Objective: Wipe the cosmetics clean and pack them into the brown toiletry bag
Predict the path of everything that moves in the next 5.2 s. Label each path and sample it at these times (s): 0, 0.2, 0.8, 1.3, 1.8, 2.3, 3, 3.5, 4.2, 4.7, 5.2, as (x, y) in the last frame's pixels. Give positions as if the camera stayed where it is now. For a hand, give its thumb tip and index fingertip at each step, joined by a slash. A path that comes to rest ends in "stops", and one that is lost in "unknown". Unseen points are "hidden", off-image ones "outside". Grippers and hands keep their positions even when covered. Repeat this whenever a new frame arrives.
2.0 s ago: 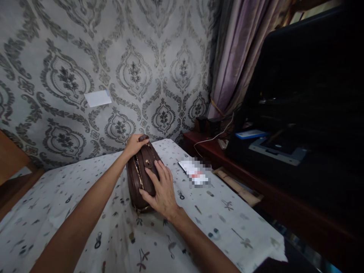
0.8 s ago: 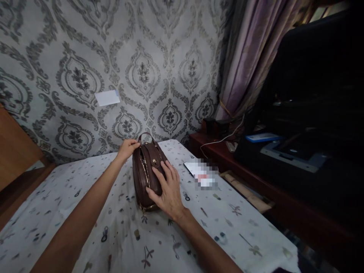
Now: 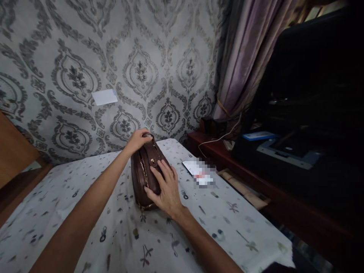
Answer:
left hand: (152, 138)/(151, 136) (153, 138)/(150, 140) (154, 141)/(150, 144) (154, 142)/(150, 144) (157, 159)/(157, 151) (156, 160)/(157, 151) (157, 158)/(157, 150) (154, 189)/(159, 160) (152, 182)/(157, 159) (154, 181)/(157, 158) (154, 179)/(157, 156)
right hand: (147, 186)/(150, 168) (147, 186)/(150, 168) (146, 187)/(150, 168) (164, 174)/(161, 162) (168, 169)/(166, 160) (167, 168)/(166, 159) (160, 178)/(165, 155) (160, 178)/(164, 156) (159, 183)/(165, 156) (159, 181)/(165, 155) (159, 180)/(164, 156)

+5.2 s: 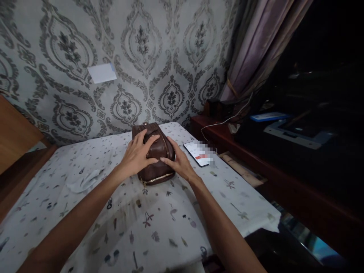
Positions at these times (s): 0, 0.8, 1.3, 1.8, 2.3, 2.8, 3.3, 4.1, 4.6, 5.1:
left hand: (156, 157)/(159, 136) (156, 160)/(158, 138) (150, 158)/(152, 151) (136, 147)/(139, 142) (139, 125)/(140, 126) (139, 125)/(140, 128) (139, 125)/(137, 126) (140, 130)/(137, 132) (156, 127)/(153, 125) (158, 125)/(153, 128)
right hand: (161, 158)/(166, 135) (158, 159)/(165, 136) (157, 156)/(159, 139) (156, 157)/(158, 140) (154, 159)/(157, 141) (153, 159)/(157, 142) (153, 159)/(157, 142) (153, 159)/(156, 143) (153, 160)/(156, 143) (154, 160)/(160, 142)

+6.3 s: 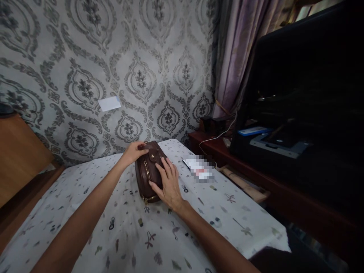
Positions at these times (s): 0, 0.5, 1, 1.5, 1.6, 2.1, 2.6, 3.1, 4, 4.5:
left hand: (148, 150)/(147, 149) (141, 149)/(140, 153) (141, 153)/(141, 157) (143, 157)/(140, 162) (143, 157)/(140, 162) (157, 150)/(158, 145) (158, 145)/(157, 149) (161, 150)/(159, 154) (143, 155)/(139, 161) (144, 158)/(139, 164)
right hand: (151, 180)/(154, 165) (152, 180)/(154, 165) (152, 180)/(154, 165) (152, 181)/(154, 165) (152, 181)/(154, 165) (156, 179)/(162, 163) (155, 178)/(160, 163) (155, 179)/(162, 161) (154, 180)/(156, 164) (153, 180)/(157, 164)

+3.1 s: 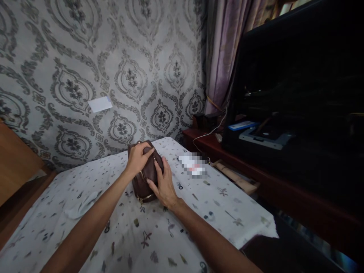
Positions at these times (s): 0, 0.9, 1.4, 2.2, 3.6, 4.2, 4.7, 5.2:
left hand: (153, 149)/(152, 153) (136, 155)/(132, 162) (136, 158)/(132, 165) (138, 161)/(134, 167) (140, 172)/(137, 179) (140, 174)/(137, 181) (139, 174)/(136, 180) (142, 180)/(137, 189)
right hand: (149, 178)/(155, 160) (148, 179)/(150, 163) (147, 179)/(150, 163) (147, 181)/(140, 174) (146, 181)/(146, 169) (147, 184)/(147, 170) (147, 183)/(154, 159) (148, 182)/(154, 158)

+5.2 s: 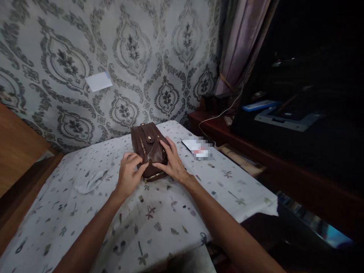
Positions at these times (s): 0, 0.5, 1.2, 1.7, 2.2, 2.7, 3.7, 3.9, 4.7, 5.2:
left hand: (147, 161)/(142, 169) (152, 145)/(153, 136) (156, 135)/(159, 137) (158, 140)/(161, 143) (160, 146)/(163, 146) (160, 147)/(162, 149) (146, 158)/(144, 159) (145, 160)/(146, 162) (146, 165)/(149, 166) (147, 167)/(154, 167)
right hand: (153, 163)/(159, 140) (159, 155)/(168, 137) (160, 154)/(167, 137) (160, 153)/(167, 138) (156, 161)/(166, 136) unknown

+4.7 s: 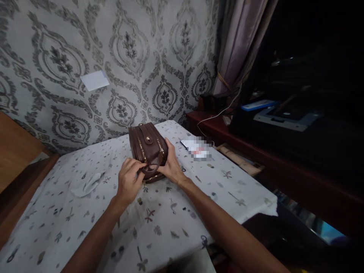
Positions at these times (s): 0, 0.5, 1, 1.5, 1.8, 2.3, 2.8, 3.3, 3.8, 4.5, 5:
left hand: (144, 167)/(148, 168) (145, 169)/(152, 169) (143, 167)/(146, 169) (146, 167)/(149, 164) (147, 163)/(149, 164) (150, 161)/(148, 163) (159, 161)/(164, 150) (161, 154)/(163, 153) (159, 163)/(165, 163) (144, 171)/(147, 167) (147, 173)/(152, 174)
right hand: (149, 167)/(165, 137) (148, 163)/(165, 137) (153, 166)/(160, 138) stops

